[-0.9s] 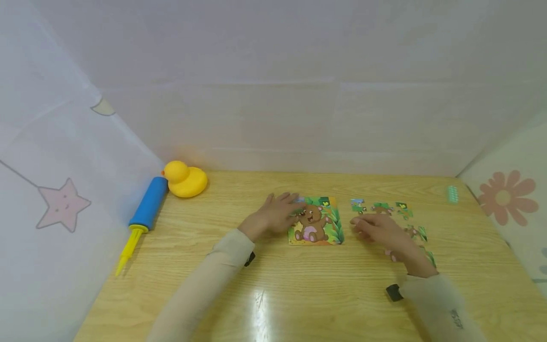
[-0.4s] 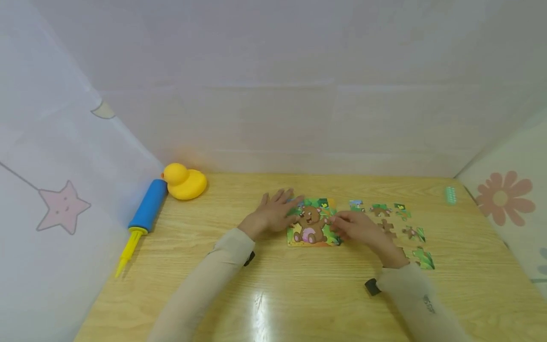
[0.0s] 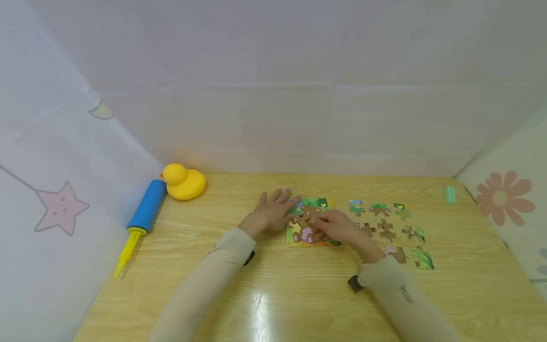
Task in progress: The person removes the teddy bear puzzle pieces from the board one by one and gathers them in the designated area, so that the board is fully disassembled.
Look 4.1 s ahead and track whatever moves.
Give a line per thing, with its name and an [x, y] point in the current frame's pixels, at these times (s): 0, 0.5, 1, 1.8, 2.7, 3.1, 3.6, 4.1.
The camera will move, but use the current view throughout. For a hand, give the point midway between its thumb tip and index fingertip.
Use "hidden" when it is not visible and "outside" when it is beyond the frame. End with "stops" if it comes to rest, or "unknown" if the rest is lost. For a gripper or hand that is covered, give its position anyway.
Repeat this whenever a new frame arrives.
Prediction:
yellow corner puzzle piece with bear's foot: [297, 237] [297, 237] [296, 236] [312, 225] [354, 230] [366, 241] [368, 252] hidden
right hand: [304, 225] [301, 231] [297, 228] [311, 219] [348, 221] [361, 231] [364, 242] unknown

